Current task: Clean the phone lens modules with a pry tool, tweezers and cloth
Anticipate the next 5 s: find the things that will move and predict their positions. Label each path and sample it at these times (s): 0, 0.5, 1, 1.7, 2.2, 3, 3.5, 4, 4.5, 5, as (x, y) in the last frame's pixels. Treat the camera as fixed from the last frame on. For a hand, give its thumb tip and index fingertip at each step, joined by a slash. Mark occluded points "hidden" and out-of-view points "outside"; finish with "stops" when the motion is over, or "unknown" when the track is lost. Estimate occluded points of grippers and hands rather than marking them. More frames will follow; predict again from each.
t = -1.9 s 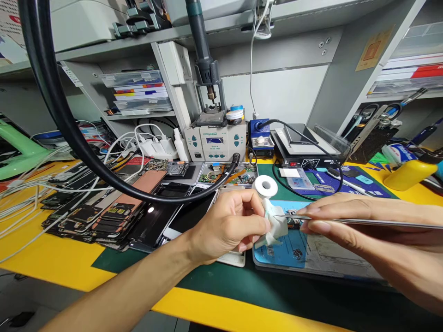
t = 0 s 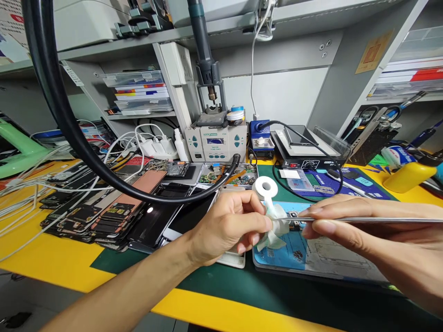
white cloth with green stains: (274, 228) (270, 227) (272, 228) (274, 233) (273, 234) (280, 240) (283, 277) stops
metal tweezers with perforated handle: (367, 219) (369, 227) (368, 217) (357, 234) (355, 235) (366, 204) (360, 207) (364, 188) (384, 178) (381, 178)
left hand: (286, 225)/(262, 222) (276, 201)/(264, 217) (274, 204)/(265, 220) (279, 209)/(273, 225) (277, 210)/(274, 223) (281, 227)/(277, 219) (276, 218)/(279, 225) (266, 201)/(264, 209) outside (155, 317)/outside
right hand: (312, 225)/(311, 227) (311, 233)/(308, 237) (315, 221)/(311, 217) (314, 239)/(309, 234) (315, 241)/(306, 234) (314, 214)/(307, 214) (310, 212)/(304, 218) (314, 190)/(308, 193) (330, 175)/(323, 178) (330, 175)/(319, 179)

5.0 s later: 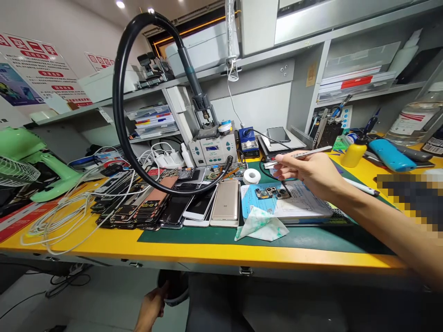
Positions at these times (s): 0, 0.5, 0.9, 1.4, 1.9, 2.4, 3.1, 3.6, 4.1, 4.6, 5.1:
white cloth with green stains: (262, 226) (262, 226) (261, 226) (257, 190) (270, 184) (270, 177) (271, 178) (281, 181) (279, 179) (281, 178) (277, 179)
metal tweezers with perforated handle: (301, 155) (303, 154) (309, 152) (312, 150) (305, 154) (299, 158) (309, 154) (314, 151) stops
right hand: (274, 158)/(275, 162) (277, 156)/(278, 160) (281, 151)/(283, 159) (281, 150)/(285, 158) (278, 154)/(278, 160) (276, 161)/(271, 165) (281, 161)/(283, 150) (284, 154)/(291, 145) (284, 153)/(292, 145) (285, 153)/(294, 143) (285, 157)/(292, 147)

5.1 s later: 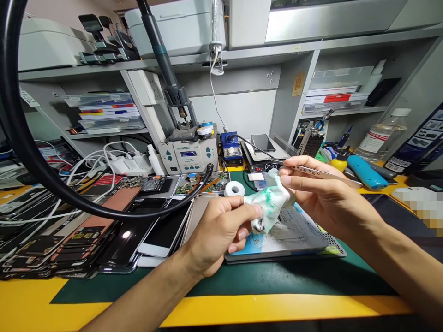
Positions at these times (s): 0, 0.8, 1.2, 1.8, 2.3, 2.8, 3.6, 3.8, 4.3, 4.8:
white cloth with green stains: (269, 202) (262, 213) (258, 214) (255, 211) stops
metal tweezers with perforated handle: (318, 173) (327, 163) (315, 184) (316, 190) (319, 191) (319, 188) (319, 188) (318, 189) (316, 189) (308, 187)
left hand: (266, 208)/(257, 220) (260, 201)/(251, 223) (255, 198)/(249, 218) (251, 195)/(247, 214) (251, 195)/(246, 214) (252, 196)/(247, 215) (254, 197)/(247, 216) (254, 197)/(246, 217) (253, 197)/(244, 217) (251, 193)/(245, 213)
right hand: (282, 178)/(289, 164) (302, 156)/(282, 162) (284, 191)/(280, 188) (276, 201)/(273, 192) (279, 202)/(277, 196) (280, 198)/(277, 193) (281, 197)/(279, 190) (280, 199)/(277, 191) (284, 199)/(283, 192) (282, 196)/(284, 188)

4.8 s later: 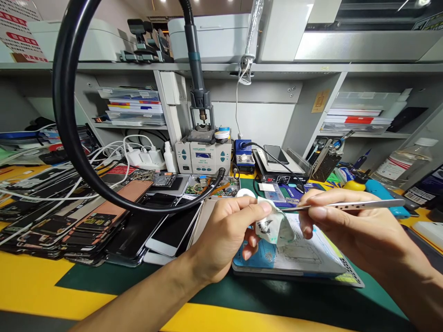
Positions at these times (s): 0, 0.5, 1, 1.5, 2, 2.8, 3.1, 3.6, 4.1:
white cloth with green stains: (275, 224) (276, 226) (276, 230) (276, 231) (274, 232) (274, 233) (274, 233) (271, 233) (269, 232)
right hand: (311, 211)/(314, 204) (309, 215)/(310, 205) (308, 216)/(311, 207) (305, 220)/(307, 214) (309, 218)/(313, 211) (307, 221)/(309, 217) (308, 219)/(312, 217) (310, 219)/(316, 212) (310, 216)/(315, 211)

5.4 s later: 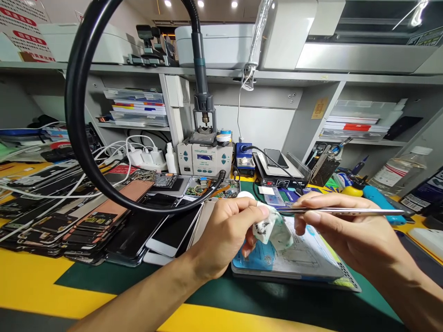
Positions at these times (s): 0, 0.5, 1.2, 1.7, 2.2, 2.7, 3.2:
white cloth with green stains: (272, 230) (274, 232) (273, 231) (268, 240) (266, 261) stops
left hand: (271, 208)/(260, 227) (273, 212)/(264, 231) (270, 211)/(261, 229) (268, 222)/(258, 241) (268, 216)/(270, 222) (277, 210)/(264, 222) (277, 211)/(269, 218)
right hand: (304, 215)/(306, 203) (305, 222)/(309, 211) (309, 214)/(313, 204) (309, 218)/(315, 210) (303, 225)/(308, 223) (300, 224)/(301, 218) (301, 226)/(301, 217)

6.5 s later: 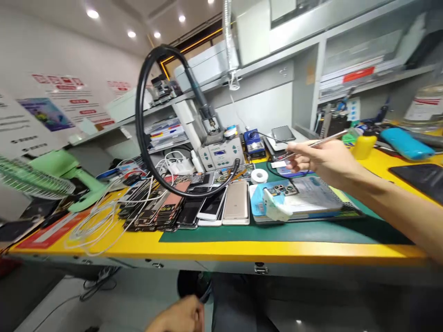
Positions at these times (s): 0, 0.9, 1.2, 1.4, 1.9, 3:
white cloth with green stains: (276, 207) (250, 165) (246, 159) (243, 162) (274, 169) (274, 169)
metal tweezers with perforated handle: (315, 144) (315, 145) (321, 140) (320, 142) (323, 138) (380, 113)
left hand: outside/(209, 328) (256, 154)/(244, 165) (248, 154)/(245, 161) (247, 151)/(244, 157) (270, 149)/(266, 159) (237, 172)/(242, 181)
right hand: (285, 146)/(287, 151) (290, 139)/(295, 151) (294, 137)/(296, 146) (293, 138)/(296, 146) (295, 134)/(298, 149) (338, 115)/(334, 118)

